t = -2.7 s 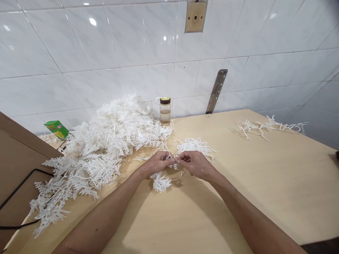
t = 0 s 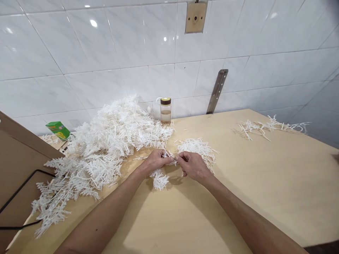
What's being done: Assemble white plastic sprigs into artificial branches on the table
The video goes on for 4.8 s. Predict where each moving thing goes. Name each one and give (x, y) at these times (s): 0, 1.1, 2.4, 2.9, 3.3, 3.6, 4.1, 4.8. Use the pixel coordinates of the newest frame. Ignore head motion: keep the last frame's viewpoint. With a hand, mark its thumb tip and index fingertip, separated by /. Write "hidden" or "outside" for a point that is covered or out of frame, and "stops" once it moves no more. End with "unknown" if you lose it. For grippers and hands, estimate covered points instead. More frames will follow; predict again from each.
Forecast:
right hand: (177, 157)/(177, 163) (177, 158)/(177, 164) (178, 158)/(177, 163) (186, 152)/(184, 152) (176, 158)/(177, 160) (177, 160)/(176, 161) (179, 160)/(177, 164) (178, 161)/(177, 166)

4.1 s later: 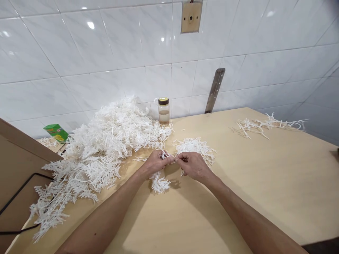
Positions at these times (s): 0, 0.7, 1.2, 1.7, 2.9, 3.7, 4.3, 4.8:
white plastic branch with leafy sprigs: (159, 179) (162, 179) (163, 179) (165, 177) (156, 162) (177, 176) (173, 174) (157, 175)
left hand: (177, 158)/(170, 163) (176, 158)/(166, 163) (177, 156)/(172, 161) (174, 152)/(169, 161) (166, 144)/(161, 150) (180, 159)/(179, 162) (177, 157)/(174, 155) (178, 155)/(166, 159)
right hand: (177, 160)/(176, 164) (177, 161)/(176, 166) (184, 150)/(182, 150) (174, 157)/(174, 157) (185, 152)/(184, 157) (178, 153)/(177, 155) (177, 153)/(179, 156) (178, 156)/(179, 157)

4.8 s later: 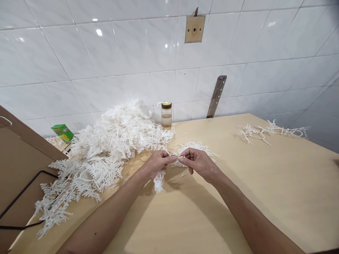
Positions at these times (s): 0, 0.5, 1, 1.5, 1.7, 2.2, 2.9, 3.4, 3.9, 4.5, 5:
right hand: (180, 159)/(181, 159) (180, 159)/(181, 160) (181, 156)/(182, 158) (180, 157)/(182, 160) (178, 160)/(180, 159) (175, 159)/(180, 161) (174, 161)/(181, 164) (174, 163)/(180, 165) (179, 159)/(180, 165) (182, 161)/(180, 164) (182, 160)/(180, 161)

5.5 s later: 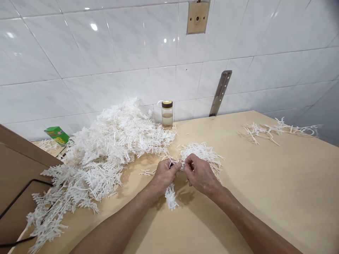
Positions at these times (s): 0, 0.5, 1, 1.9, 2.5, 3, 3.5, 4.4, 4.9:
left hand: (186, 163)/(178, 171) (180, 158)/(171, 168) (181, 157)/(174, 167) (184, 161)/(177, 169) (185, 161)/(176, 168) (182, 156)/(173, 168) (181, 157)/(177, 166) (185, 161)/(175, 169) (181, 157)/(174, 166)
right hand: (187, 164)/(188, 166) (194, 154)/(194, 156) (182, 162)/(181, 163) (185, 162)/(183, 163) (184, 161)/(182, 162) (199, 150)/(198, 153) (182, 162)/(180, 163) (192, 158)/(192, 160) (182, 161)/(181, 163)

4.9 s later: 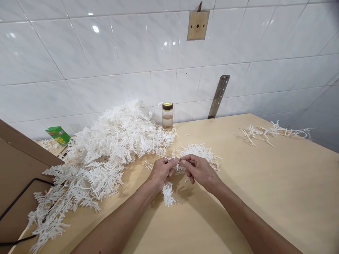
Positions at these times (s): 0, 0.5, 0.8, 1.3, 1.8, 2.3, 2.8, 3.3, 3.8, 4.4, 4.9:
white plastic branch with leafy sprigs: (168, 188) (169, 190) (169, 190) (168, 190) (169, 191) (168, 195) (167, 191) (169, 190) (171, 191) (170, 191) (168, 192)
right hand: (182, 161)/(181, 163) (181, 164)/(180, 166) (180, 164)/(179, 167) (181, 164)/(181, 168) (180, 164)/(179, 168) (182, 169)/(182, 173) (194, 157)/(193, 158) (179, 165)/(178, 167) (180, 164)/(178, 171) (180, 165)/(177, 169) (180, 169)/(180, 173)

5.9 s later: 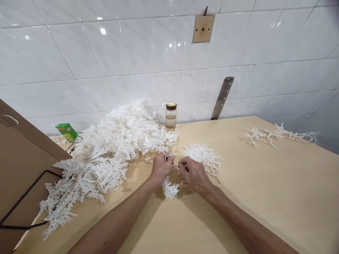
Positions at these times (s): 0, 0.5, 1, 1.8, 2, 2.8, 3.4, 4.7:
white plastic branch with leafy sprigs: (169, 184) (171, 185) (172, 186) (171, 185) (171, 186) (175, 190) (174, 172) (183, 167)
left hand: (175, 157)/(173, 161) (179, 155)/(174, 160) (179, 156)/(175, 161) (176, 158)/(174, 162) (179, 156)/(177, 162) (185, 155)/(185, 173) (179, 154)/(179, 159) (185, 161)/(180, 165)
right hand: (182, 165)/(180, 167) (184, 160)/(185, 159) (181, 164)/(180, 166) (180, 171)/(180, 173) (186, 162)/(187, 165) (185, 159)/(186, 164) (188, 155)/(186, 159) (187, 158)/(188, 156)

